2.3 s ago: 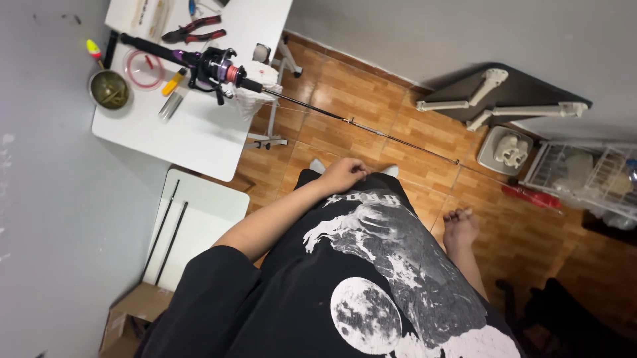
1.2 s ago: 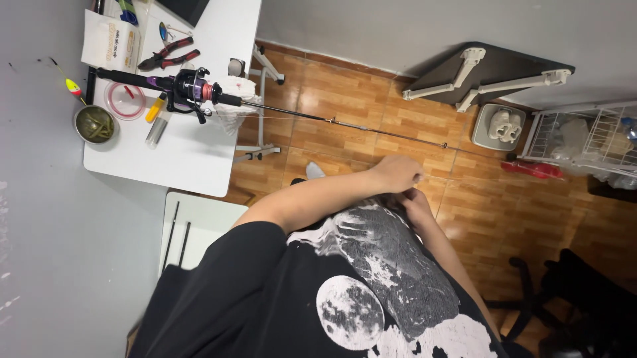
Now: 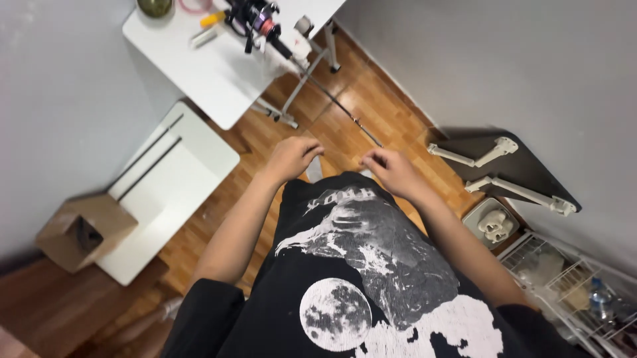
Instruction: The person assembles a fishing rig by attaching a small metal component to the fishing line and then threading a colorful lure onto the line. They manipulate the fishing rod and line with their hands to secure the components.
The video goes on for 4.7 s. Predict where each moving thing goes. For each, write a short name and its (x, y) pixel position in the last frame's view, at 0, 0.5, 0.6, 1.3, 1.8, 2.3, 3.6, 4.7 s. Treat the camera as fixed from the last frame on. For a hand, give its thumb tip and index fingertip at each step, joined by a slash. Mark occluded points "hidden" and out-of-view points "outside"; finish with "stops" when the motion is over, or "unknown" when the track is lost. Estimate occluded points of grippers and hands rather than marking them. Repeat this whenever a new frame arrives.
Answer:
thin clear fishing line: hidden hidden hidden (319, 136) (322, 127) (312, 126) (336, 136) (318, 87)
left hand: (321, 153)/(322, 153) (350, 170)/(347, 141) (350, 161)/(349, 148) (310, 138)/(307, 134) (309, 127)/(307, 123) (297, 127)/(297, 123) (327, 149)/(322, 145) (308, 89)/(300, 87)
right hand: (364, 164)/(361, 166) (352, 162)/(352, 159) (350, 158)/(347, 153) (333, 139)/(331, 137) (334, 129)/(332, 134) (330, 123)/(328, 126) (348, 138)/(344, 125) (334, 92)/(331, 94)

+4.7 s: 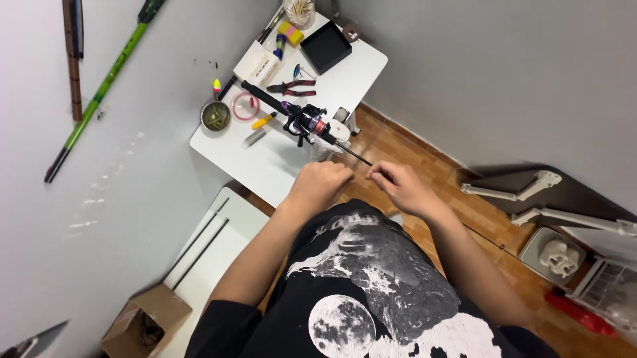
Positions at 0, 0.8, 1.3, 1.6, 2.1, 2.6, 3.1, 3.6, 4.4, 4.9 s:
shiny blue metal fishing lure: (297, 71) (297, 71) (293, 70) (286, 58) (273, 83) (352, 166) (364, 183) (373, 191) (379, 196) (381, 198)
thin clear fishing line: (359, 177) (391, 153) (385, 168) (384, 166) (387, 160) (385, 169) (386, 181) (389, 184) stops
left hand: (351, 181)/(345, 180) (290, 64)/(285, 64) (293, 64)/(286, 63) (286, 55)/(282, 50) (273, 82)/(270, 74) (353, 175)/(353, 159) (366, 192)/(368, 177) (377, 202)/(380, 184) (380, 208)/(384, 193) (379, 210)/(383, 193)
right hand: (372, 178)/(369, 179) (399, 155)/(396, 155) (399, 180)/(396, 178) (399, 176)/(396, 176) (397, 163)/(395, 162) (398, 179)/(397, 176) (403, 188)/(397, 183) (401, 189)/(397, 185) stops

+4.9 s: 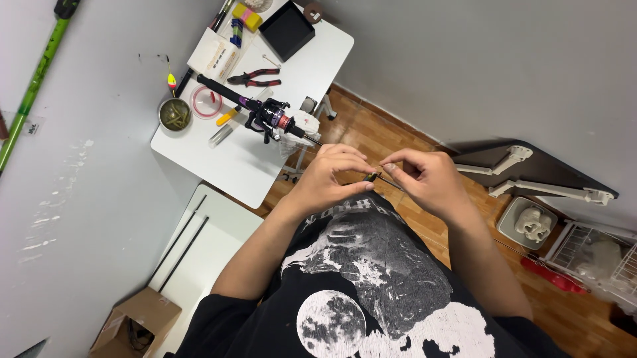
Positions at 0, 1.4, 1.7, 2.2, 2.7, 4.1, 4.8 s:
shiny blue metal fishing lure: (371, 178) hidden hidden (357, 169) (377, 165) (367, 166) (366, 164)
thin clear fishing line: (378, 165) (368, 171) (370, 166) (384, 156) (389, 156) (374, 156) (373, 156)
left hand: (370, 190)/(372, 172) (362, 189)/(370, 178) (364, 190)/(369, 175) (359, 181)/(360, 162) (375, 176)/(379, 153) (369, 177)/(368, 156) (368, 176)/(366, 155)
right hand: (387, 169)/(384, 164) (369, 178)/(365, 168) (374, 169)/(373, 164) (390, 159)/(392, 153) (398, 157)/(401, 154) (376, 155)/(383, 156) (375, 154)/(382, 156)

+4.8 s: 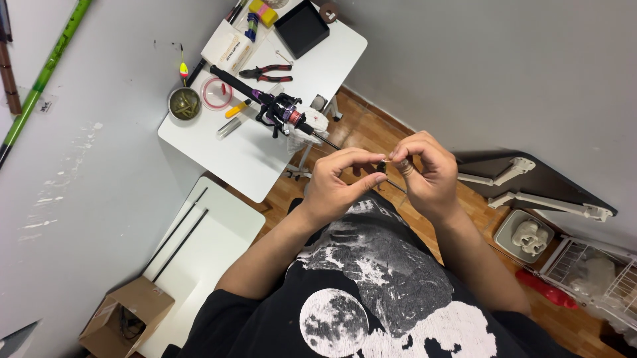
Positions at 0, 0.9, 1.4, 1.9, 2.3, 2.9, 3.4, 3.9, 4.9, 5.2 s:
left hand: (383, 179)/(382, 158) (383, 180)/(382, 160) (381, 179)/(382, 157) (383, 180)/(383, 160) (384, 181)/(384, 161) (384, 181)/(384, 161) (383, 177)/(385, 157) (378, 170)/(381, 161) (375, 169)/(377, 166) (375, 165)/(377, 165)
right hand: (390, 158)/(397, 160) (388, 159)/(396, 159) (388, 163)/(393, 160) (390, 166)/(397, 163) (392, 168)/(401, 165) (393, 168)/(407, 159) (390, 170)/(404, 162) (388, 170)/(399, 163) (384, 173)/(393, 170) (383, 172)/(392, 169)

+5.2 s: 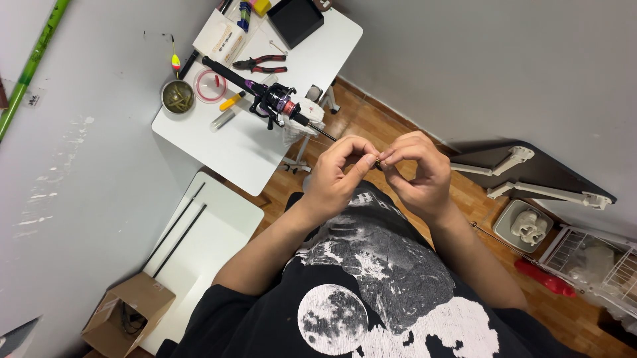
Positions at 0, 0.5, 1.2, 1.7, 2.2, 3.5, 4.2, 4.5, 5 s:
shiny blue metal fishing lure: (378, 163) (376, 162) (405, 178) (411, 180) (404, 181) (391, 173) (394, 170) (395, 166) (388, 161)
left hand: (372, 157)/(375, 157) (369, 154)/(372, 153) (360, 149)/(362, 152) (363, 156)/(364, 157) (361, 159)/(361, 159) (363, 158)/(362, 155) (369, 162)/(366, 158) stops
right hand: (381, 164)/(390, 161) (379, 163)/(388, 159) (417, 152)/(424, 150) (404, 195)/(405, 177) (403, 186)/(404, 179) (390, 178)/(390, 172) (391, 175)/(392, 168) (393, 171)/(396, 166) (384, 165)/(388, 161)

